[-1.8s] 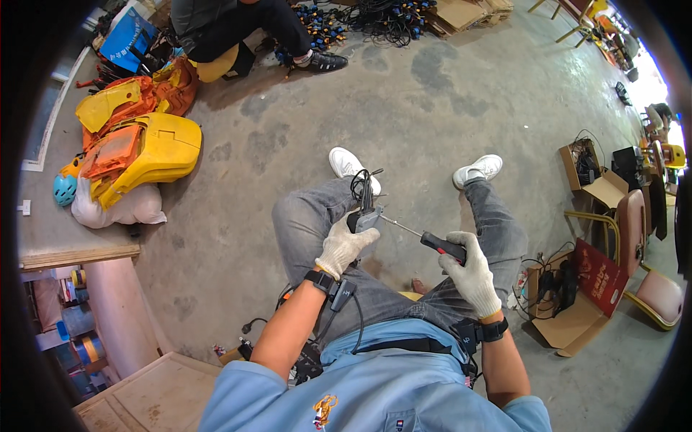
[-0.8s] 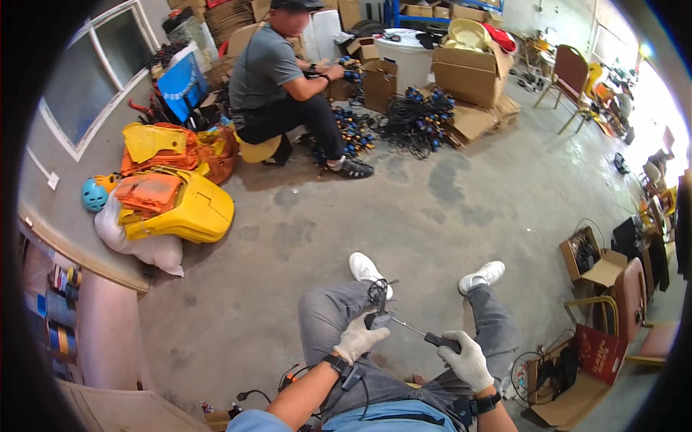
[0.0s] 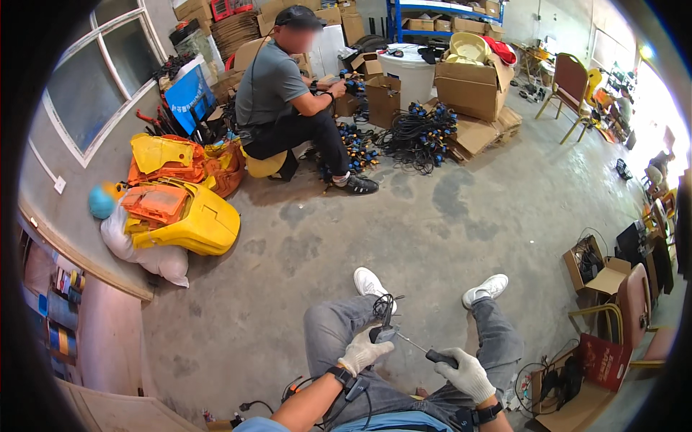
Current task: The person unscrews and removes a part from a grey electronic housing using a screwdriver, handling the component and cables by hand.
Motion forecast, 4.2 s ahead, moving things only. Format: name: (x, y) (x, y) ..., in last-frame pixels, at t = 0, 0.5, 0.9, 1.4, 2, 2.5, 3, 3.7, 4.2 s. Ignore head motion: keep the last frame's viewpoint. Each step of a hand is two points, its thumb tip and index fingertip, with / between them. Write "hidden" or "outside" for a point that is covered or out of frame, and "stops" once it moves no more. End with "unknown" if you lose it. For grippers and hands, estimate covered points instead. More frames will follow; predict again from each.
grey electronic housing with cables: (383, 335) (374, 335) (384, 338) (382, 347) (380, 358) (382, 355) stops
black and red screwdriver: (432, 354) (457, 336) (499, 273) (461, 328) (439, 365) (440, 362) (437, 363) (439, 364) (439, 354)
left hand: (392, 346)/(383, 327) (383, 345)/(378, 332) (390, 342)/(383, 332) (391, 348)/(384, 341) (388, 360)/(378, 356) (392, 359)/(382, 353) stops
right hand: (438, 367)/(443, 355) (468, 341)/(457, 339) (496, 277)/(494, 258) (451, 320)/(450, 323) (429, 362)/(433, 367) (432, 358)/(434, 365) (428, 361)/(434, 368) (430, 359)/(432, 367) (430, 350)/(428, 357)

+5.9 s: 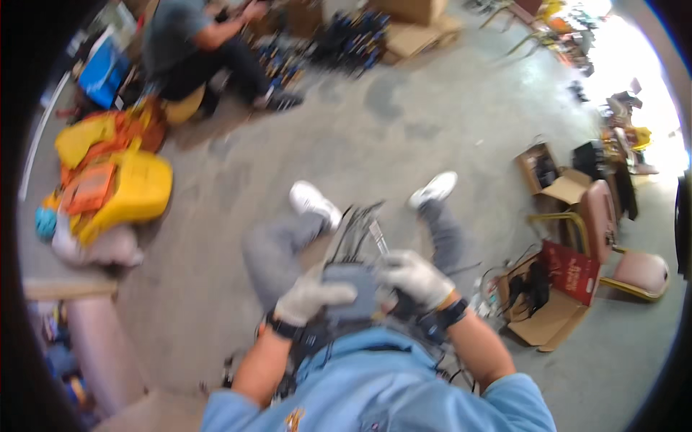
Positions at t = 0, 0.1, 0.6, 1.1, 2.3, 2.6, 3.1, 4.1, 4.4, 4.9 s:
grey electronic housing with cables: (349, 288) (359, 282) (352, 281) (346, 281) (361, 278) (370, 281) (369, 285) (358, 273) (355, 277) (351, 276)
black and red screwdriver: (389, 259) (396, 265) (408, 264) (416, 260) (387, 268) (395, 256) (395, 263) (397, 257) (387, 263) (388, 263)
left hand: (352, 300)/(364, 269) (358, 291)/(371, 262) (362, 292)/(364, 266) (344, 280)/(355, 258) (371, 296)/(365, 258) (380, 304)/(372, 263) (381, 307)/(377, 284) (363, 273)/(370, 251) (357, 287)/(362, 249) (353, 287)/(351, 241)
right hand: (379, 277)/(375, 281) (380, 272)/(379, 273) (392, 272)/(394, 271) (395, 270)/(396, 265) (374, 284)/(380, 274) (379, 291)/(401, 261) (374, 294)/(379, 273) (374, 271)/(379, 253) (367, 277)/(365, 263) (368, 278)/(375, 263)

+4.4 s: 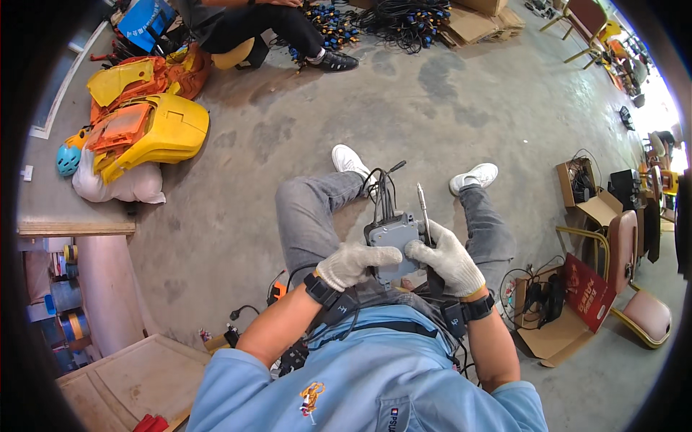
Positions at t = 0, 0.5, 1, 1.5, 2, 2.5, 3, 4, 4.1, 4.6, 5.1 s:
grey electronic housing with cables: (394, 245) (388, 244) (372, 229) stops
black and red screwdriver: (428, 238) (428, 238) (445, 254) (429, 236) (431, 250) stops
left hand: (397, 256)/(405, 218) (391, 255)/(395, 209) (376, 235)/(376, 201) (376, 237)/(375, 206) (376, 240)/(375, 208) (379, 240)/(377, 207) (377, 241)/(377, 208) (378, 242)/(376, 210) stops
right hand: (407, 248)/(405, 233) (406, 249)/(413, 236) (435, 257)/(435, 238) (430, 262)/(428, 235) (441, 271)/(439, 245) (439, 272)/(437, 246) (439, 271)/(438, 246) (455, 254)/(461, 240) (450, 255)/(463, 229) (450, 255)/(461, 238) (449, 259)/(457, 246)

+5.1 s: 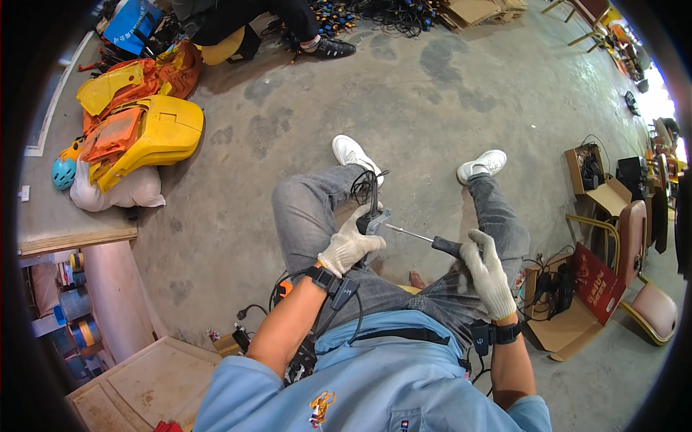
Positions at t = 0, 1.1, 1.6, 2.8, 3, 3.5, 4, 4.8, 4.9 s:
right hand: (460, 259)/(468, 243) (446, 259)/(454, 245) (447, 257)/(452, 242) (463, 255)/(471, 234) (462, 258)/(469, 238) (458, 261)/(464, 245) (463, 251)/(471, 232) (448, 253)/(460, 233) (446, 255)/(459, 237)

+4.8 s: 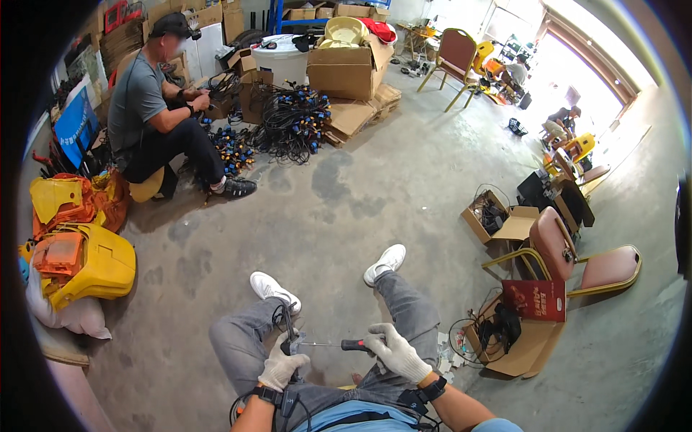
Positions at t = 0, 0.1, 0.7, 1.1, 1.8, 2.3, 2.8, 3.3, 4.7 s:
black and red screwdriver: (348, 345) (348, 346) (349, 347) (358, 345) (356, 347) (355, 349) (348, 347) (358, 347) (368, 316)
right hand: (366, 348)/(374, 329) (366, 350)/(374, 332) (368, 352)/(375, 333) (378, 343)/(383, 328) (377, 344)/(378, 339) (373, 348)/(372, 345) (363, 353)/(361, 338) (370, 355)/(368, 342) (374, 317)/(365, 324)

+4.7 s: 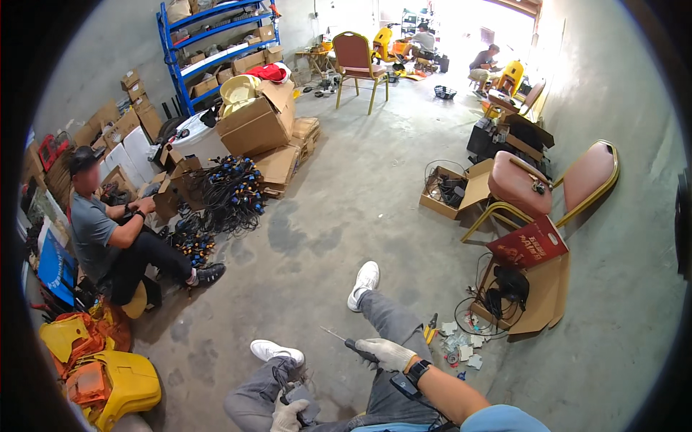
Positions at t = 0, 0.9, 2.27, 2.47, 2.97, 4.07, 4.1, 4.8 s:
black and red screwdriver: (353, 345) (361, 345) (360, 351) (360, 350) (360, 350) (368, 355) (365, 355) (370, 352)

